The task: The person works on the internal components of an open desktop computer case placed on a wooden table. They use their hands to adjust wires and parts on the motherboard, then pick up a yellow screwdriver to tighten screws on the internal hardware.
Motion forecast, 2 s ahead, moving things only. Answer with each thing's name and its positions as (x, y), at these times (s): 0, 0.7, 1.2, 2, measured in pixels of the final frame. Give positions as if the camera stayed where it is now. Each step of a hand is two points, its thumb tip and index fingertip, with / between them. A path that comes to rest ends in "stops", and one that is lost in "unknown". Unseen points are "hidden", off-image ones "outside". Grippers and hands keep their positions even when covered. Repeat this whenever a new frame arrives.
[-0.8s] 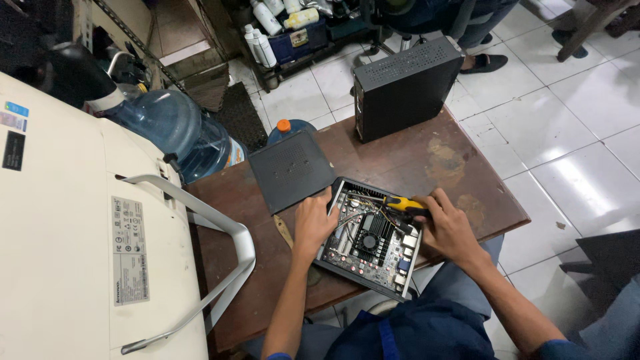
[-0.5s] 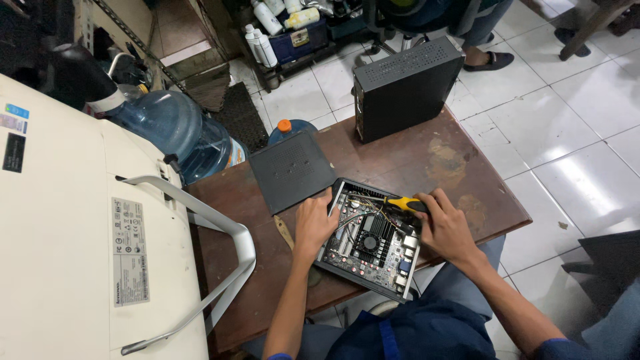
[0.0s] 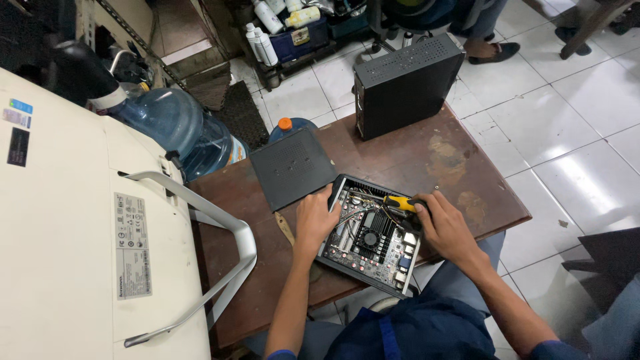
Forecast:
right hand: (417, 208)/(414, 199) (417, 215)/(412, 198) (413, 223)/(416, 206) (419, 219)/(419, 204)

